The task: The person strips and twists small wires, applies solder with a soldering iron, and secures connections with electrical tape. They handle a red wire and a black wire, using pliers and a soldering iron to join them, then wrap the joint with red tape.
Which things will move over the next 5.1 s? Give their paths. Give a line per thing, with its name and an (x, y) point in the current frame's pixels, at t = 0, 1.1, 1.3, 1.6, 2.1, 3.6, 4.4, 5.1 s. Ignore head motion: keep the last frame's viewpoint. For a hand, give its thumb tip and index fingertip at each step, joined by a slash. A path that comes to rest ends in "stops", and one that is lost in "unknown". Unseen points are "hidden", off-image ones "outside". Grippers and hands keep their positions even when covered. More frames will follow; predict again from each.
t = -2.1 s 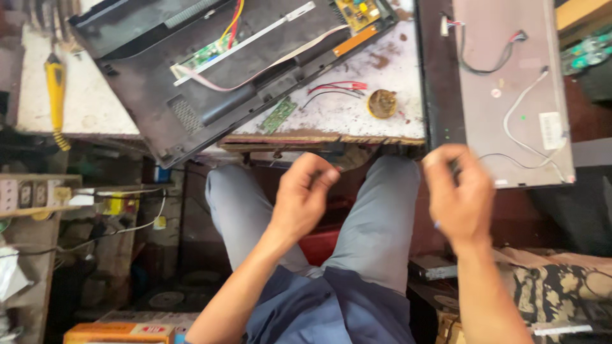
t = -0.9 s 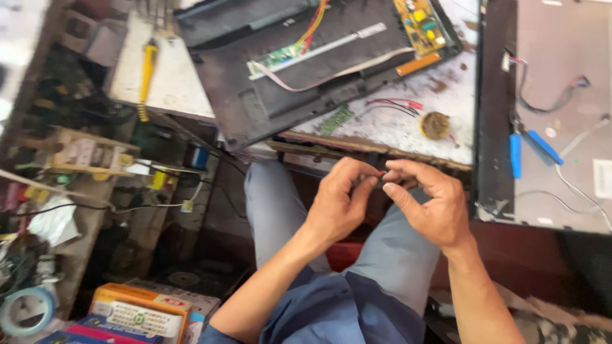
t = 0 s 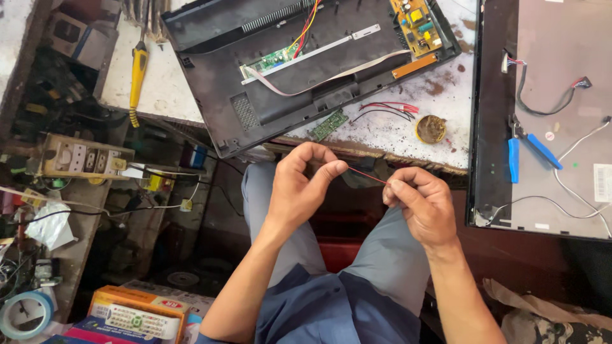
red and black wire bundle: (387, 109) (387, 109) (387, 109) (387, 109) (387, 109) (402, 126) (405, 145) (409, 164)
short thin red wire: (366, 175) (319, 336) (319, 336) (309, 327) hidden hidden hidden hidden
left hand: (342, 167)/(333, 165) (379, 281)/(381, 281) (373, 281)/(378, 281) (360, 268)/(366, 268) (328, 233)/(340, 231) (401, 125)/(397, 115) (398, 149)/(402, 137) (401, 160)/(404, 150)
right hand: (398, 184)/(391, 184) (377, 218)/(373, 213) (405, 184)/(406, 178) (403, 143)/(449, 119) (408, 137)/(437, 124) (416, 128)/(418, 120) (404, 161)/(409, 150) (424, 169)/(421, 163)

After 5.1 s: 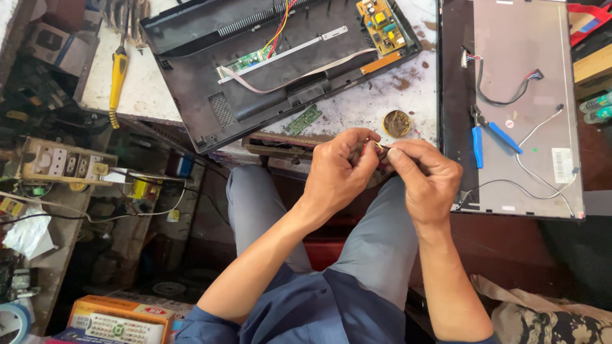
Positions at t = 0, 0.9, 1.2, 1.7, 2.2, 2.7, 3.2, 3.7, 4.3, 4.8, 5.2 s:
red and black wire bundle: (379, 148) (372, 168) (369, 169) (367, 157) (365, 155) (367, 162) (370, 172) (368, 184) (368, 186) (366, 191) (360, 180)
left hand: (372, 146)/(375, 137) (363, 171)/(368, 164) (359, 170)/(361, 167) (362, 155)/(361, 149) (363, 159)/(360, 148) (358, 159)/(359, 158) (343, 149)/(345, 133) (359, 160)/(362, 155) (363, 166)/(367, 164) (364, 172)/(368, 171) (356, 170)/(354, 168)
right hand: (394, 154)/(392, 148) (384, 161)/(380, 165) (376, 160)/(378, 161) (380, 166)/(377, 156) (374, 162)/(382, 145) (369, 174)/(380, 156) (379, 160)/(375, 157) (372, 170)/(366, 170) (376, 174)/(368, 173) (376, 179)/(370, 179) (378, 177)/(382, 163)

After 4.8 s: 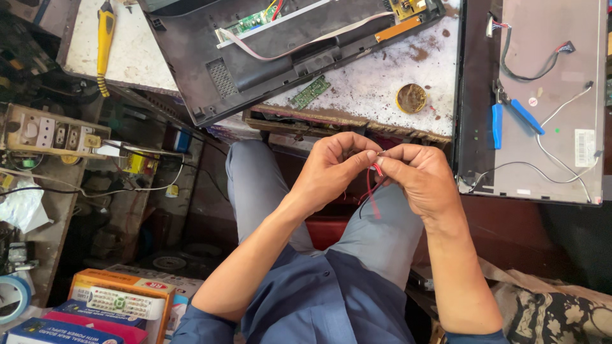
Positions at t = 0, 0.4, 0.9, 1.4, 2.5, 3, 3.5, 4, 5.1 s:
red and black wire bundle: (374, 174) (369, 162) (380, 162) (379, 169) (375, 178) (373, 180) (371, 180) (371, 185) (372, 175)
left hand: (373, 154)/(378, 152) (365, 151)/(363, 149) (375, 162)/(373, 159) (375, 164)/(377, 157) (373, 174)/(377, 168) (375, 171)/(374, 165) (371, 171)/(372, 164) (374, 175)/(377, 170) (378, 161)/(378, 158)
right hand: (385, 161)/(379, 162) (388, 159)/(394, 143) (390, 156)/(390, 158) (391, 158)/(387, 165) (383, 178)/(381, 174) (389, 174)/(394, 168) (399, 176)/(401, 161) (400, 177)/(394, 176) (459, 142)/(472, 131)

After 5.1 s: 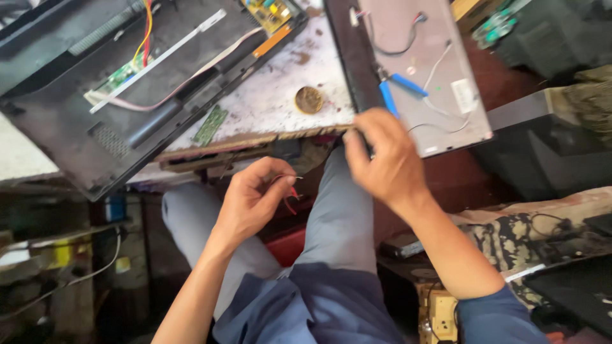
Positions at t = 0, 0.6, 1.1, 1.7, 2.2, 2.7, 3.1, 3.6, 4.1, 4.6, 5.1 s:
blue-handled cutting pliers: (392, 87) (376, 133) (324, 181) (324, 183) (323, 183) (369, 138) (395, 98) (325, 156) (398, 92) (393, 102) (393, 102)
round yellow flux tin: (309, 99) (309, 99) (309, 99) (309, 99) (309, 99) (309, 99) (309, 99) (309, 99) (309, 99) (312, 106) (299, 135)
red and black wire bundle: (292, 192) (301, 173) (306, 187) (308, 187) (307, 187) (287, 176) (283, 179) (287, 178) (281, 176) (275, 162) hidden
left hand: (292, 177)/(292, 175) (295, 157)/(299, 159) (301, 163)/(306, 164) (302, 163)/(307, 164) (301, 164)/(307, 165) (280, 157)/(284, 156) (272, 158)/(278, 159) (267, 157)/(279, 158) (271, 154)/(278, 161) (268, 144)/(272, 150) (282, 126)/(277, 117)
right hand: (354, 138)/(360, 126) (384, 127)/(371, 126) (318, 183)/(313, 160) (319, 183)/(316, 165) (317, 184)/(316, 168) (361, 140)/(368, 126) (389, 107)/(400, 89) (319, 160)/(320, 148) (394, 102)/(404, 84) (303, 117)/(316, 93) (292, 152)/(305, 118)

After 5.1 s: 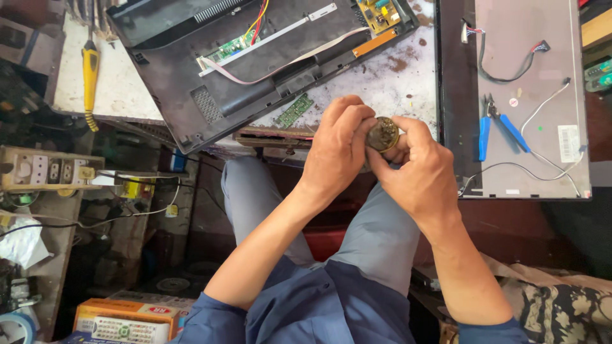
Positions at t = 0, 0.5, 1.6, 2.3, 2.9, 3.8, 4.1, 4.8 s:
yellow soldering iron: (90, 71) (90, 71) (90, 71) (79, 96) (206, 131) (417, 189) stops
round yellow flux tin: (382, 135) (383, 139) (386, 104) (387, 98) stops
red and black wire bundle: hidden hidden (285, 163) (169, 297) (310, 154) (349, 139) stops
left hand: (370, 122)/(369, 112) (377, 127)/(377, 116) (277, 142)/(282, 144) (136, 277)/(142, 274) (299, 142)/(303, 137) (346, 116)/(348, 120) stops
right hand: (370, 150)/(395, 119) (368, 155)/(393, 125) (369, 110)/(400, 83) (95, 139)/(78, 112) (406, 134)/(411, 126) (406, 184)/(414, 173) (408, 184)/(415, 172) (412, 184)/(417, 171)

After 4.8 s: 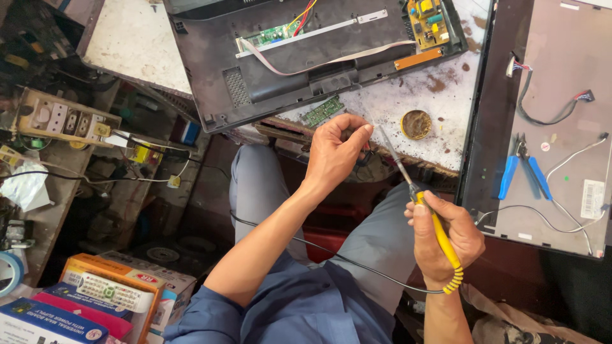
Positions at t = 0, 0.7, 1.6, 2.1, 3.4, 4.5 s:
yellow soldering iron: (430, 214) (425, 218) (116, 94) (116, 30) (120, 46) (120, 46)
red and black wire bundle: (365, 150) (365, 148) hidden hidden (360, 132) (350, 148)
left hand: (369, 128)/(369, 133) (368, 129)/(368, 134) (135, 223)/(142, 221) (154, 201)/(160, 196) (333, 121)/(336, 110) (346, 136)/(355, 131)
right hand: (421, 206)/(428, 194) (416, 208)/(422, 198) (132, 128)/(114, 83) (133, 65)/(116, 33) (400, 142)/(399, 134) (373, 143)/(370, 141)

